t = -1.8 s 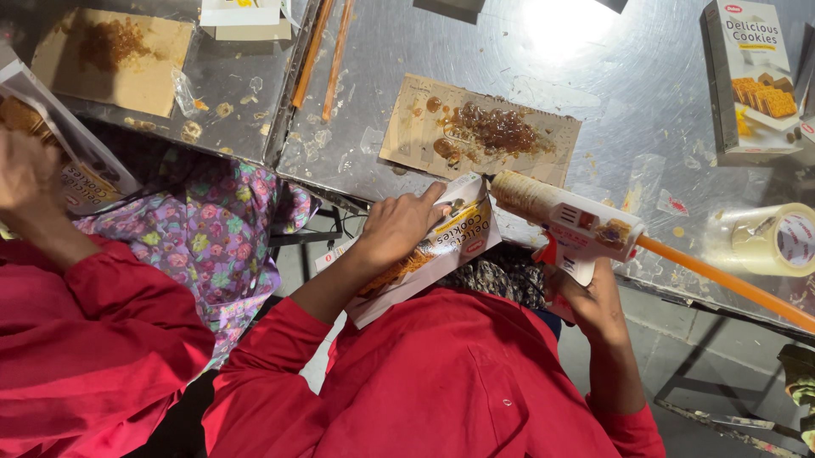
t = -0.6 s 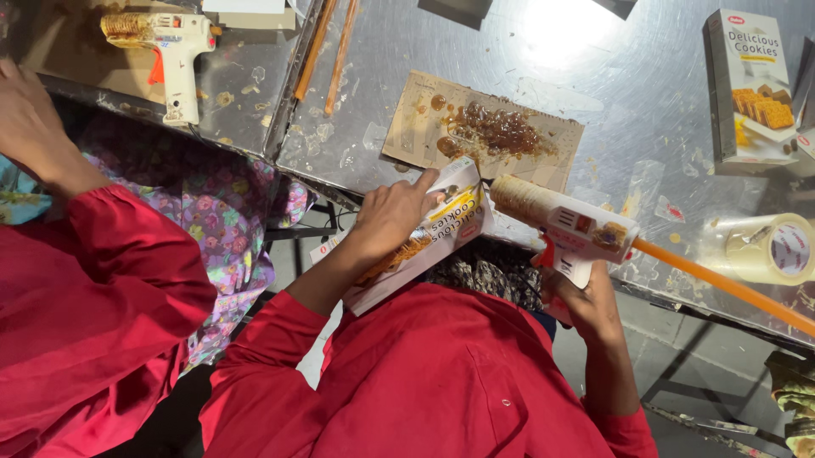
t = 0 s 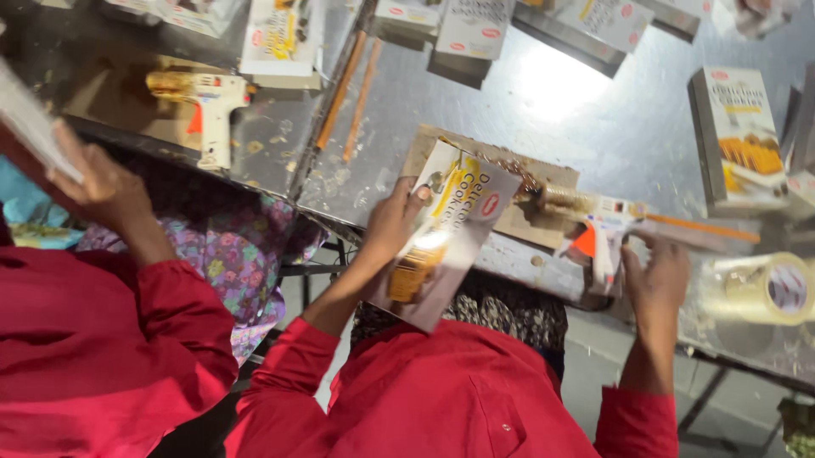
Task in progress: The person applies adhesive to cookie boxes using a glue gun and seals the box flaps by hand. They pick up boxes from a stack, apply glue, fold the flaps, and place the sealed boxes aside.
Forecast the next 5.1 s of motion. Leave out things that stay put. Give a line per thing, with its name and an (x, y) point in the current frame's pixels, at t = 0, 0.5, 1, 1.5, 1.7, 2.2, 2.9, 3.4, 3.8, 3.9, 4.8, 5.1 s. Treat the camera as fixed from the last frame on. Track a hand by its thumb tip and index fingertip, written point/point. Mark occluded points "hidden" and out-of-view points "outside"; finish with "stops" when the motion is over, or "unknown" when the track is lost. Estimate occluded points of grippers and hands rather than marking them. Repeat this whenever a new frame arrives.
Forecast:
white Delicious Cookies box: (442, 235) (466, 230) (453, 183) (362, 194) (345, 192) (371, 137) (430, 111) (448, 117) (448, 113) (462, 116) (383, 57) (373, 74)
left hand: (426, 193)/(420, 183) (427, 201)/(429, 184) (429, 265)/(434, 235) (308, 215)/(316, 193) (301, 206)/(310, 187) (367, 159)/(326, 147) (426, 154)/(392, 137) (443, 165)/(415, 145) (444, 165)/(414, 150) (449, 163)/(423, 146) (394, 117)/(357, 93) (341, 93)/(306, 73)
right hand: (618, 245)/(633, 240) (467, 280)/(478, 255) (465, 233)/(461, 220) (423, 291)/(408, 281) (504, 312)/(490, 297) (647, 288)/(656, 277) (661, 301)/(678, 298) (658, 305)/(675, 302) (657, 303)/(674, 302) (658, 304)/(675, 302) (643, 299)/(660, 295) (646, 302)/(663, 297)

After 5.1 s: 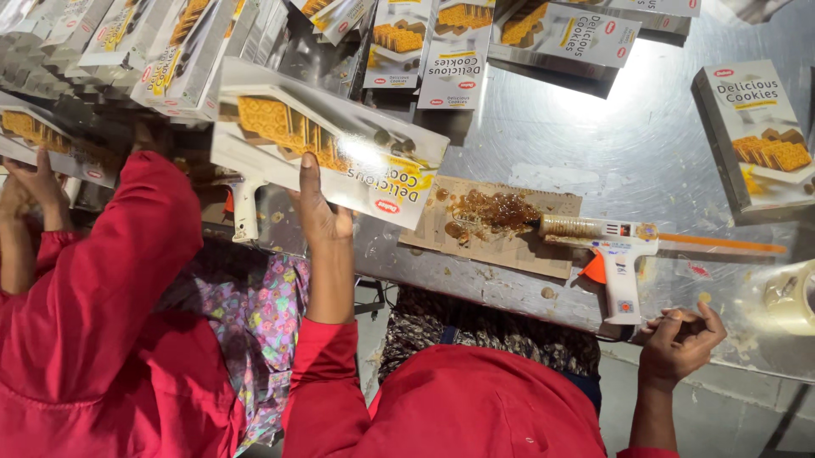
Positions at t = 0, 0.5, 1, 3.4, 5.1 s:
white Delicious Cookies box: (329, 142) (394, 140) (709, 132) (764, 128) (764, 128)
white Delicious Cookies box: (456, 53) (456, 53) (456, 53) hidden outside
stack of closed cookie boxes: (191, 57) (191, 57) (191, 57) (250, 85) (262, 95)
left hand: (311, 161)/(286, 146) (363, 137)/(374, 124) (675, 114)/(687, 116) outside outside
right hand: (678, 314)/(698, 308) (661, 314)/(679, 305) (658, 317)/(675, 311) unknown

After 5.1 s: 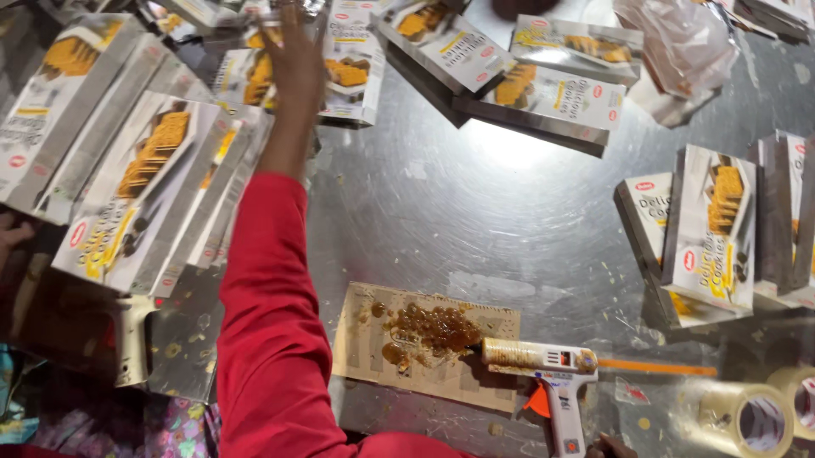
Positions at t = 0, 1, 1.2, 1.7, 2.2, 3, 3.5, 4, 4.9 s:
stack of closed cookie boxes: (153, 191) (153, 191) (181, 189) (217, 156) (235, 162) (242, 153) (260, 162) (305, 136) (799, 195)
left hand: (331, 55)/(306, 18) (206, 303)/(166, 287) (138, 266)/(142, 262) (192, 251)/(208, 227) (240, 236)/(221, 230) (224, 234)/(209, 228) (191, 230)/(201, 222) (249, 199)/(239, 169) (711, 208)/(678, 195)

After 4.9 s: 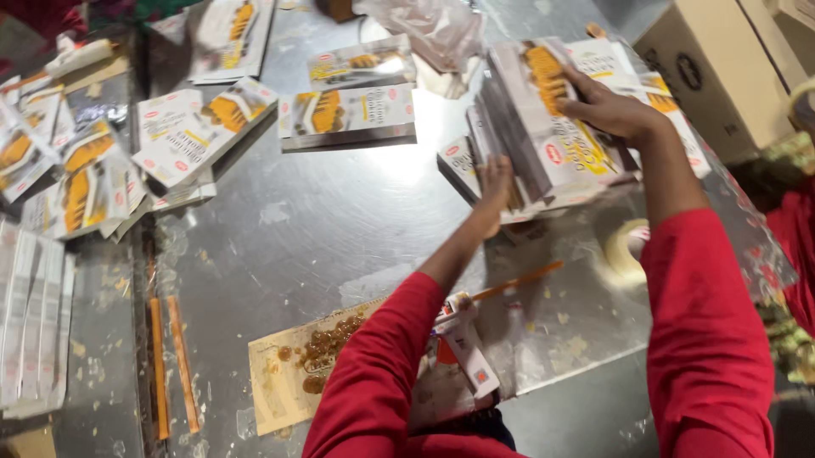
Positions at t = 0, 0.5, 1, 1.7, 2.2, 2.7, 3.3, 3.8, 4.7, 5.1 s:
stack of closed cookie boxes: (550, 125) (468, 184) stops
tall stack of open-flap cookie boxes: (28, 312) (28, 312) (28, 312) (15, 297) outside (31, 318) outside stops
left hand: (498, 162)/(484, 159) (442, 188)/(426, 162) (54, 405)/(65, 407) (64, 373)/(33, 391) (89, 378)/(55, 396) (78, 404)/(46, 417) outside outside (245, 439)/(243, 426) (308, 451)/(244, 436)
right hand: (559, 110)/(566, 66) (409, 125)/(392, 94) (383, 238)/(347, 197) (405, 350)/(365, 302) (417, 385)/(383, 325) (450, 387)/(405, 327) (377, 453)/(316, 409) outside/(294, 455) (294, 435)/(285, 426) (373, 382)/(366, 353)

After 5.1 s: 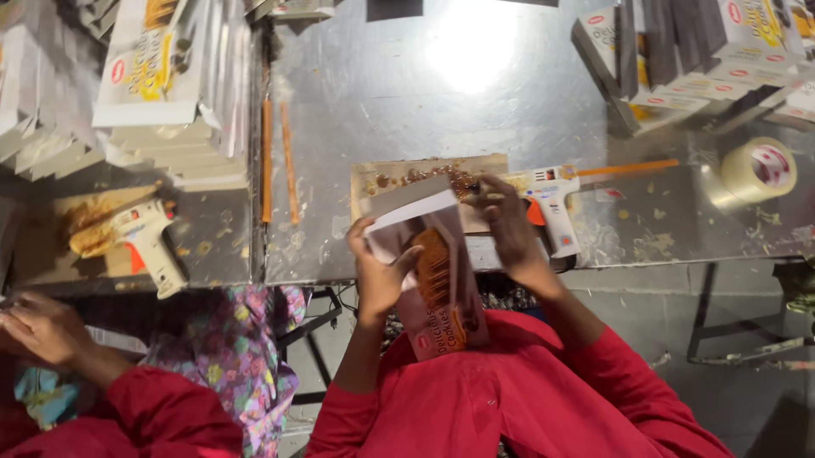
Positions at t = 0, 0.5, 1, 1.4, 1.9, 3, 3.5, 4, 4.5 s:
white glue gun with orange glue stick: (544, 183) (545, 191) (540, 209) (512, 211) (514, 209) (542, 182) (530, 187) stops
white Delicious Cookies box: (427, 270) (389, 257) (416, 268) (419, 273) (421, 271) (417, 261) (460, 284) (467, 298) (459, 279)
left hand: (420, 251)/(372, 220) (396, 245)/(341, 225) (424, 245)/(382, 218) (434, 247)/(391, 213) (424, 245)/(393, 212) (426, 236)/(374, 203) (434, 235)/(416, 219) (445, 245)/(433, 196) (431, 230)/(393, 195)
right hand: (499, 209)/(494, 186) (545, 240)/(546, 218) (528, 265)/(520, 240) (507, 275)/(494, 250) (505, 271)/(491, 248) (548, 210)/(552, 200) (493, 226)/(503, 204) (495, 243)/(474, 206) (482, 233)/(491, 197)

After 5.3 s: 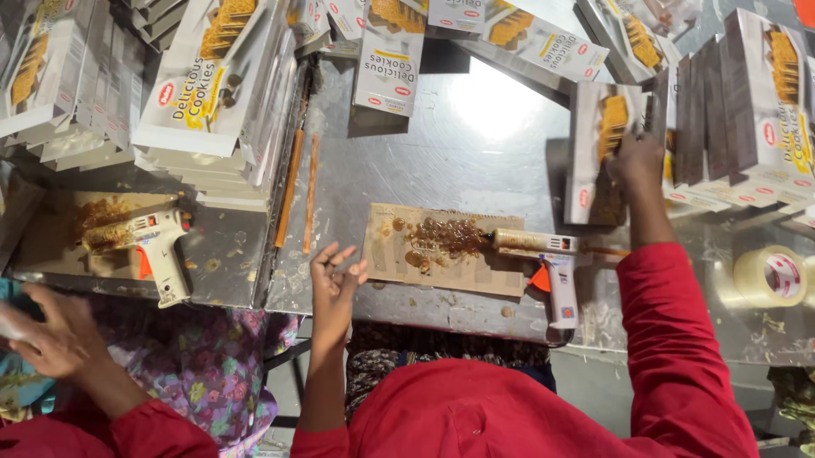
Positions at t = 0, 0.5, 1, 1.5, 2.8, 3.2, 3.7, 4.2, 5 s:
white glue gun with orange glue stick: (551, 247) (551, 247) (551, 247) (551, 247) (551, 247) (551, 247) (571, 241) (578, 260) (512, 271)
white Delicious Cookies box: (604, 153) (616, 171) (611, 160) (598, 174) stops
white Delicious Cookies box: (210, 70) (210, 70) (210, 70) (212, 90) (439, 335) (443, 343) (412, 310) (405, 320) (424, 320)
left hand: (356, 265)/(337, 244) (400, 259)/(397, 242) (390, 263)/(387, 248) (207, 156)/(195, 125) (386, 280)/(395, 266) (393, 277)/(395, 263) (414, 299)/(360, 269) (408, 285)/(376, 254) (428, 287)/(403, 251)
right hand: (597, 157)/(614, 133) (560, 189)/(572, 151) (573, 161)/(604, 132) (563, 162)/(589, 126) (477, 280)/(449, 275) (482, 279)/(462, 272) (565, 281)/(592, 254) (547, 311)/(544, 285) (500, 334)/(491, 293)

